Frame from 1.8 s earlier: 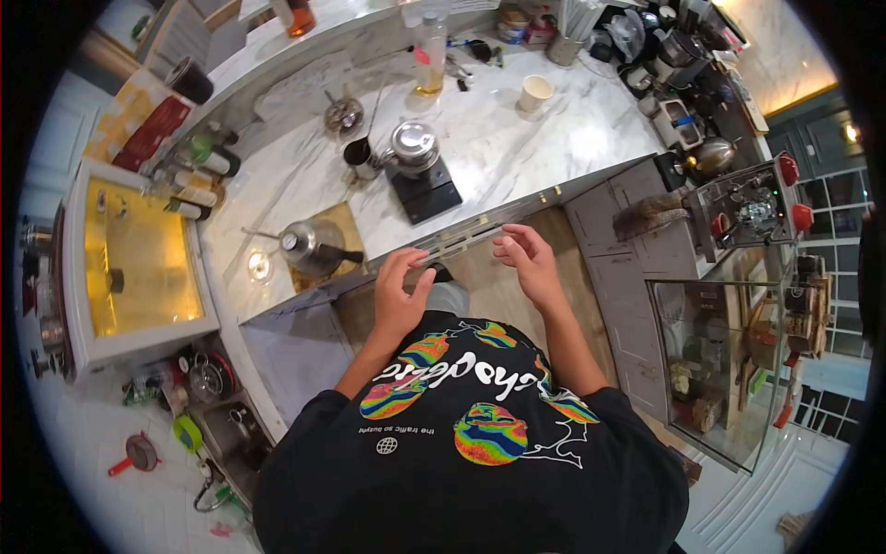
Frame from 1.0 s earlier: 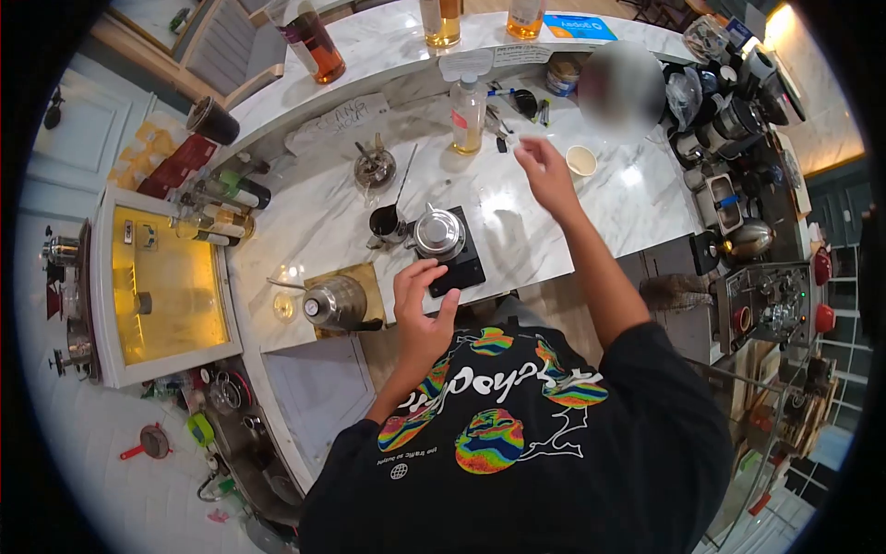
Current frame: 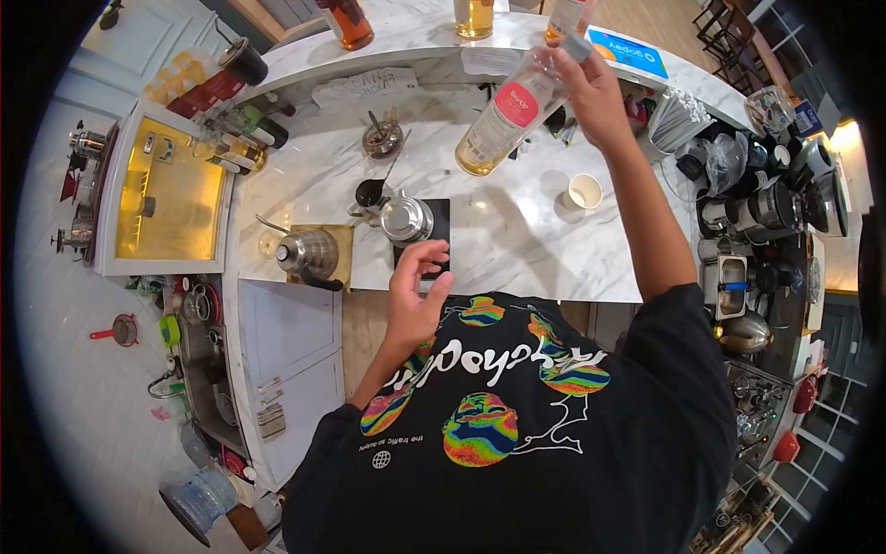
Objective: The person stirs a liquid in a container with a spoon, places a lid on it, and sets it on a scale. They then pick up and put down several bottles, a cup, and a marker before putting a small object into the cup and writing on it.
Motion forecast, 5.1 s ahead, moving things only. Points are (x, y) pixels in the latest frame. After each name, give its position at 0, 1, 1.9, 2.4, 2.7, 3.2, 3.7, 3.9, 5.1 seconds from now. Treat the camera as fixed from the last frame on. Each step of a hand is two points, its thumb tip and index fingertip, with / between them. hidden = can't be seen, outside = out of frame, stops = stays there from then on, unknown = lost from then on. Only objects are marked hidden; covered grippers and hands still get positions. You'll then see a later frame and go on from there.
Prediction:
clear syrup bottle with pink label: (512, 111) (393, 221) (259, 324) (249, 282) (255, 254) (261, 223) (233, 176) (238, 166) (250, 144)
left hand: (447, 271)/(440, 240) (343, 329)/(349, 290) (238, 404)/(245, 382) (219, 348)/(224, 332) (217, 307)/(224, 296) (214, 259)/(225, 252) (202, 233)/(211, 221) stops
right hand: (557, 50)/(548, 41) (391, 118)/(373, 117) (207, 301)/(213, 286) (205, 246)/(213, 240) (214, 220)/(222, 213) (227, 193)/(238, 187) (199, 171)/(205, 160) (204, 164)/(207, 151) (220, 138)/(221, 118)

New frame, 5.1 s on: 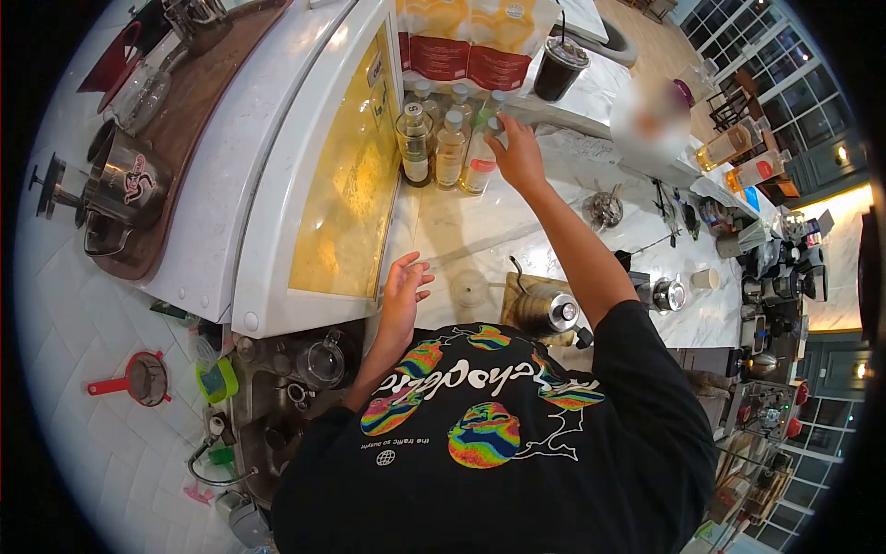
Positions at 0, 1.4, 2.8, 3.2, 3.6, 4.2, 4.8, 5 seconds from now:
round metal coffee filter lid: (673, 295) (673, 295) (676, 296) (678, 294) (694, 281) (663, 291) stops
left hand: (416, 264)/(418, 251) (605, 386)/(603, 376) (629, 320)/(624, 311) (649, 309)/(643, 301) (653, 302)/(647, 295) (640, 301)/(634, 294) (637, 282)/(630, 277) (639, 277)/(632, 272)
right hand: (487, 136)/(501, 112) (662, 381)/(662, 371) (672, 306)/(682, 283) (671, 305)/(684, 280) (687, 280)/(697, 269) (655, 292)/(665, 278) (667, 230)/(658, 224) (658, 226)/(648, 227)

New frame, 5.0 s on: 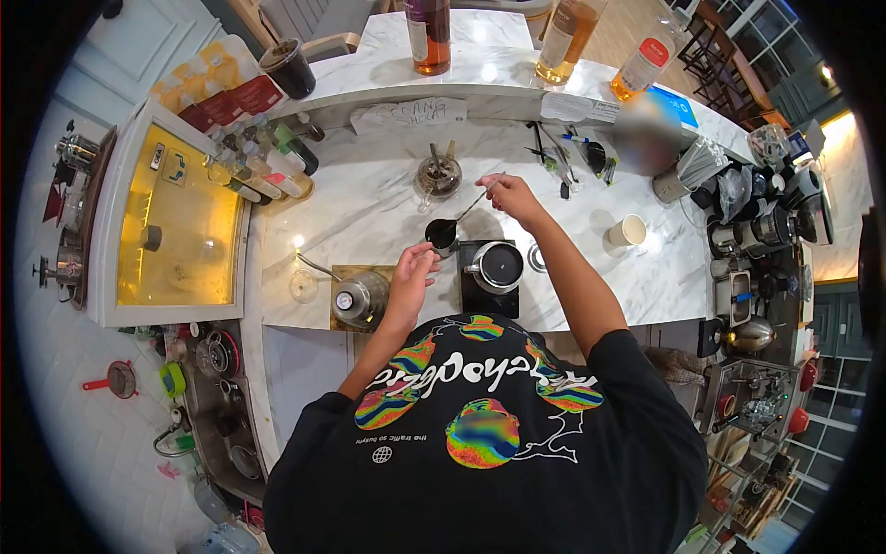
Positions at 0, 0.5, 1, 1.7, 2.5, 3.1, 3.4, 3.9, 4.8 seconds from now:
long metal bar spoon: (473, 204) (476, 202) (478, 204) (541, 225) (551, 282) (548, 269) (550, 271) (551, 264) (552, 262)
left hand: (427, 250)/(432, 244) (430, 255)/(433, 249) (425, 260)/(429, 253) (421, 269)/(425, 261) (465, 279)/(463, 260) (469, 270)/(467, 259) (464, 267)/(463, 260) (465, 261)/(465, 259) (465, 260)/(466, 259)
right hand: (483, 178)/(478, 182) (483, 189)/(474, 192) (490, 182)/(482, 194) (611, 227)/(589, 226) (586, 293)/(571, 292) (570, 279)/(568, 275) (572, 277)/(568, 274) (576, 272)/(571, 267) (574, 268)/(568, 265)

